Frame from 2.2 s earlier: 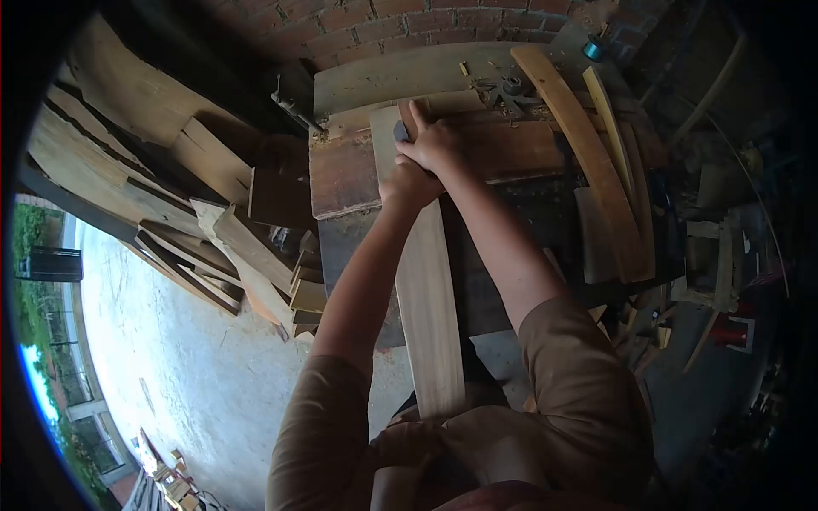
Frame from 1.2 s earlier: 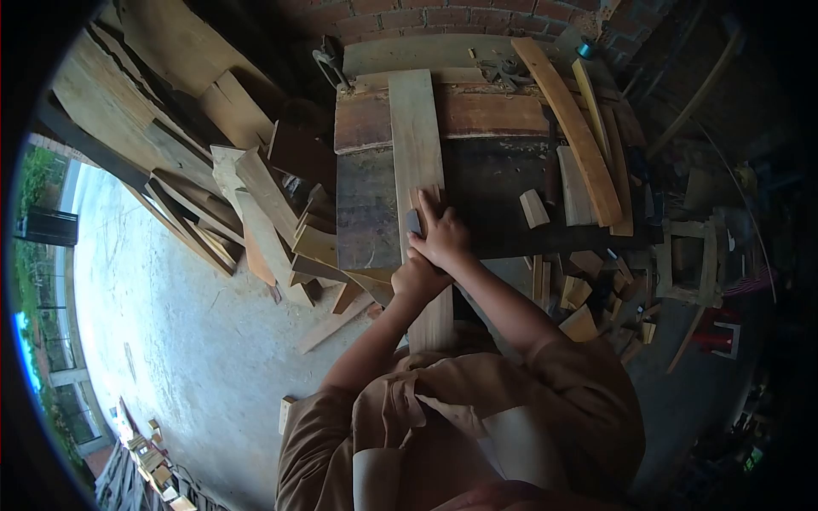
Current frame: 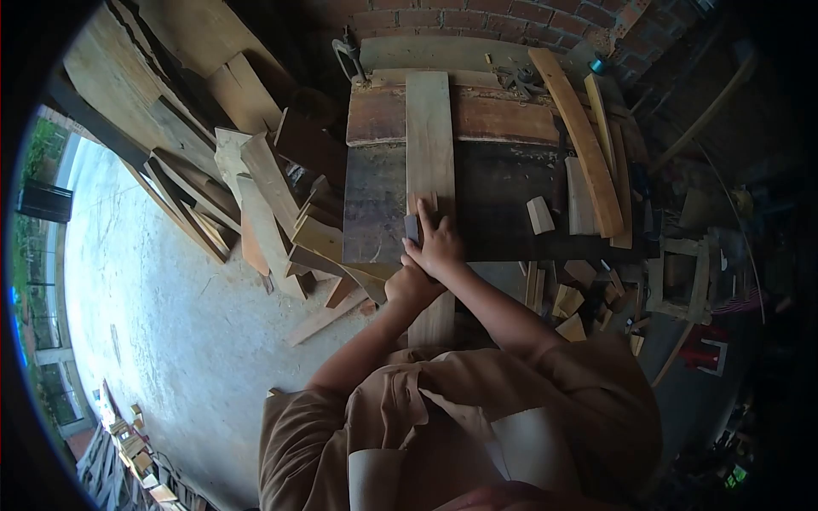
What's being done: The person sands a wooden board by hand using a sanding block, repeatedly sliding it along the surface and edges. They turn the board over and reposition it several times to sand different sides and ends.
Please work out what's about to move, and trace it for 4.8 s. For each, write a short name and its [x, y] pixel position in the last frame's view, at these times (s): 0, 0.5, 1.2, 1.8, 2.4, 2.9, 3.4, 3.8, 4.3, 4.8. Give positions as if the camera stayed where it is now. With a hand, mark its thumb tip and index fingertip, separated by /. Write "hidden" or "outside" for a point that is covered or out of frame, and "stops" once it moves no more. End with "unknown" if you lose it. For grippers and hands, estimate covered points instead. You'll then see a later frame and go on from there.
wooden sanding block with gray sandpaper: [422, 236] [422, 209] [414, 204] [425, 103] [434, 258] [439, 83] [439, 245] [435, 174] [430, 114] [422, 231]
left hand: [451, 279]/[405, 260] [451, 252]/[403, 229] [444, 255]/[394, 231] [448, 136]/[408, 123] [455, 304]/[414, 278] [462, 111]/[425, 105] [460, 297]/[419, 268] [460, 215]/[417, 188] [450, 148]/[414, 134] [448, 281]/[402, 244]
right hand: [405, 244]/[423, 201] [407, 217]/[424, 173] [399, 220]/[415, 178] [410, 115]/[427, 82] [418, 270]/[435, 226] [424, 90]/[442, 64] [421, 259]/[439, 215] [420, 183]/[437, 144] [415, 122]/[431, 91] [408, 242]/[419, 199]

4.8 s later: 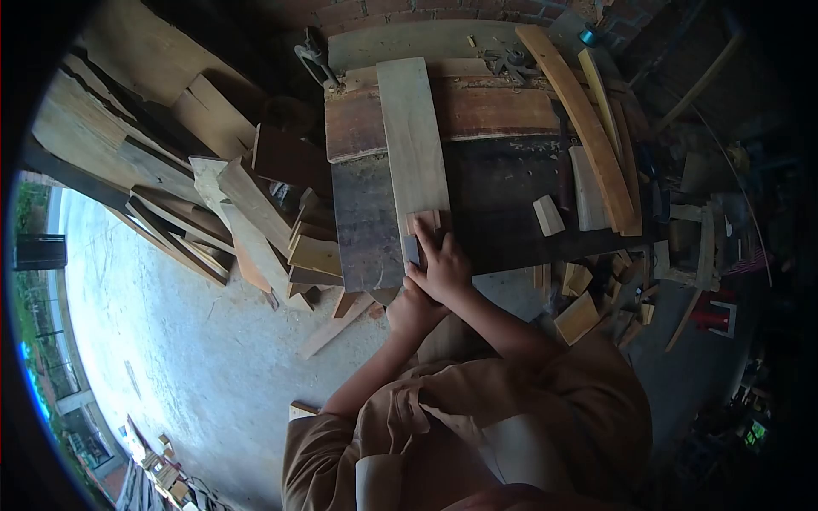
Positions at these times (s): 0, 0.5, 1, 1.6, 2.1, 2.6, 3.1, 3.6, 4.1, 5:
wooden sanding block with gray sandpaper: [424, 253] [388, 79] [434, 259] [414, 101] [449, 262] [427, 75] [443, 254] [425, 212] [404, 108] [386, 86]
left hand: [458, 303]/[404, 267] [416, 111]/[374, 103] [465, 309]/[415, 276] [445, 139]/[401, 131] [475, 308]/[428, 278] [457, 114]/[418, 105] [472, 304]/[424, 281] [458, 258]/[406, 233] [435, 147]/[392, 131] [413, 116]/[380, 108]
right hand: [411, 266]/[417, 221] [369, 87]/[381, 52] [418, 273]/[429, 226] [399, 111]/[411, 74] [435, 274]/[448, 228] [409, 81]/[426, 49] [429, 269]/[439, 222] [410, 220]/[420, 176] [388, 116]/[402, 79] [370, 91]/[386, 59]

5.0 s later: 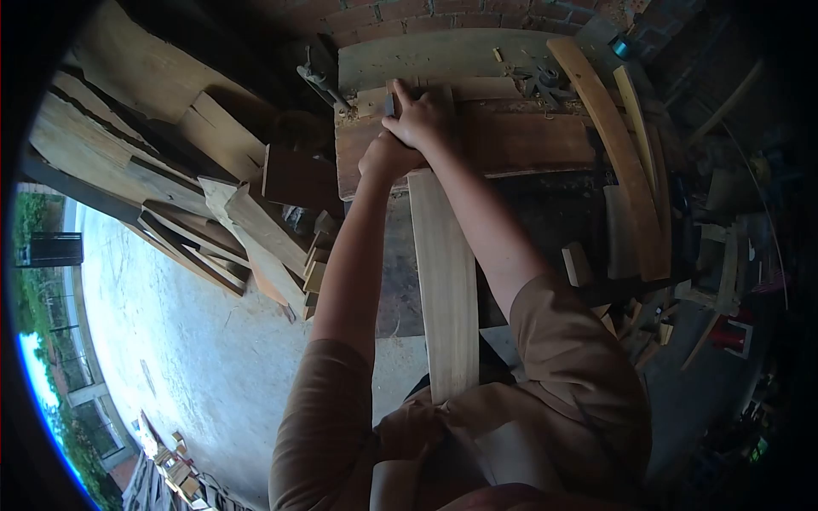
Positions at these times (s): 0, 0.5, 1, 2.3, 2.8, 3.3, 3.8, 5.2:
wooden sanding block with gray sandpaper: [403, 115] [431, 266] [438, 260] [464, 232] [452, 109] [463, 348] [428, 101] [420, 139]
left hand: [434, 154]/[396, 139] [467, 319]/[412, 285] [475, 315]/[426, 292] [495, 300]/[442, 261] [482, 160]/[444, 140] [488, 391]/[451, 359] [463, 148]/[426, 134] [451, 194]/[408, 167]
right hand: [384, 121]/[401, 82] [414, 275]/[426, 227] [424, 270]/[436, 221] [447, 240]/[464, 192] [432, 116]/[450, 77] [451, 359]/[462, 319] [412, 106]/[426, 65] [401, 145]/[415, 103]

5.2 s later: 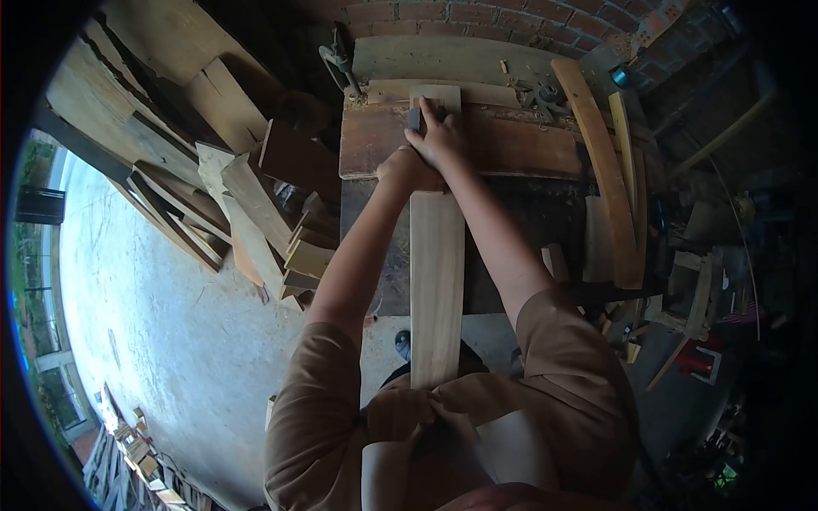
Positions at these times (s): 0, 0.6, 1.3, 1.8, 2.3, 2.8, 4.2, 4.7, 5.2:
wooden sanding block with gray sandpaper: [424, 130] [416, 282] [424, 178] [440, 254] [444, 121] [447, 308] [429, 215] [425, 154] [437, 280]
left hand: [446, 183]/[408, 154] [446, 343]/[401, 307] [453, 231]/[408, 207] [471, 314]/[422, 277] [466, 171]/[433, 150] [472, 358]/[432, 325] [461, 272]/[419, 246] [452, 206]/[412, 183] [458, 337]/[418, 306]
right hand: [406, 133]/[424, 97] [401, 295]/[410, 254] [408, 186]/[423, 142] [428, 263]/[441, 220] [429, 125]/[447, 91] [439, 320]/[452, 280] [417, 225]/[430, 179] [408, 162]/[424, 121] [421, 290]/[436, 245]

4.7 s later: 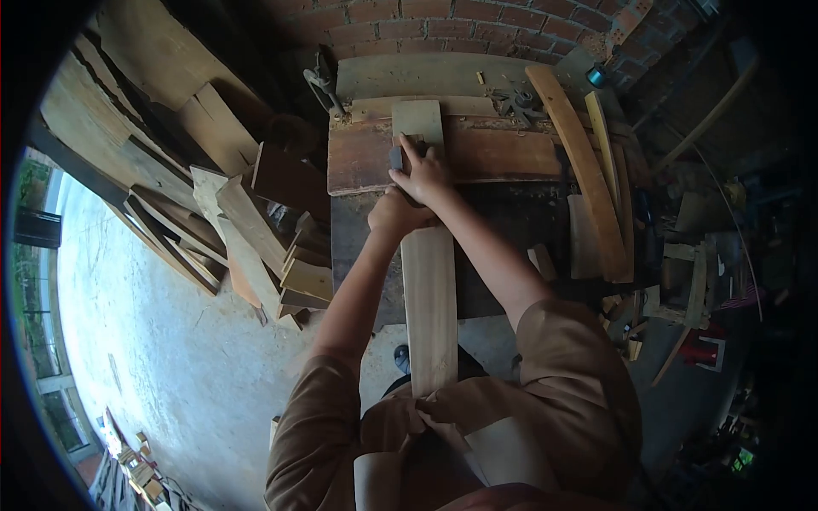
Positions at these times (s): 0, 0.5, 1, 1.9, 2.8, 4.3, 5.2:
wooden sanding block with gray sandpaper: [409, 167] [427, 287] [418, 125] [438, 143] [494, 274] stops
left hand: [436, 214]/[396, 195] [450, 341]/[409, 314] [444, 168]/[417, 156] [462, 190]/[427, 169] [418, 353]/[419, 355] [440, 379]/[423, 360] [410, 357]/[406, 346]
right hand: [391, 175]/[405, 135] [411, 296]/[422, 252] [401, 129]/[416, 93] [425, 144]/[446, 108] [460, 333]/[483, 304] [441, 338]/[417, 340] [459, 337]/[469, 329]

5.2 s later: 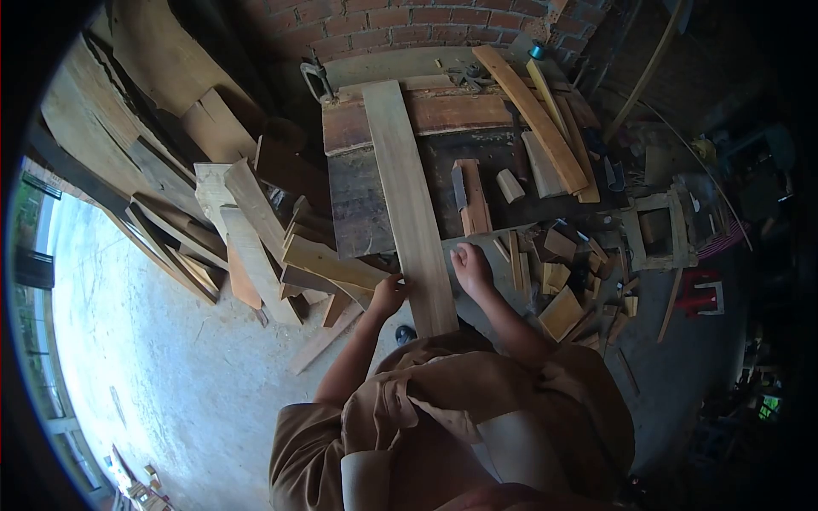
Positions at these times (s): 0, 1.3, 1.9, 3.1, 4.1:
long pale wooden board: [409, 204] [402, 189] [406, 197] stops
wooden sanding block with gray sandpaper: [470, 197] [402, 113] [436, 212] [442, 251] [419, 145]
left hand: [409, 284]/[404, 279] [390, 184]/[381, 167] stops
right hand: [450, 253]/[458, 248] [395, 113]/[404, 96] [430, 216]/[441, 199] [435, 267]/[442, 236] [412, 146]/[423, 134]

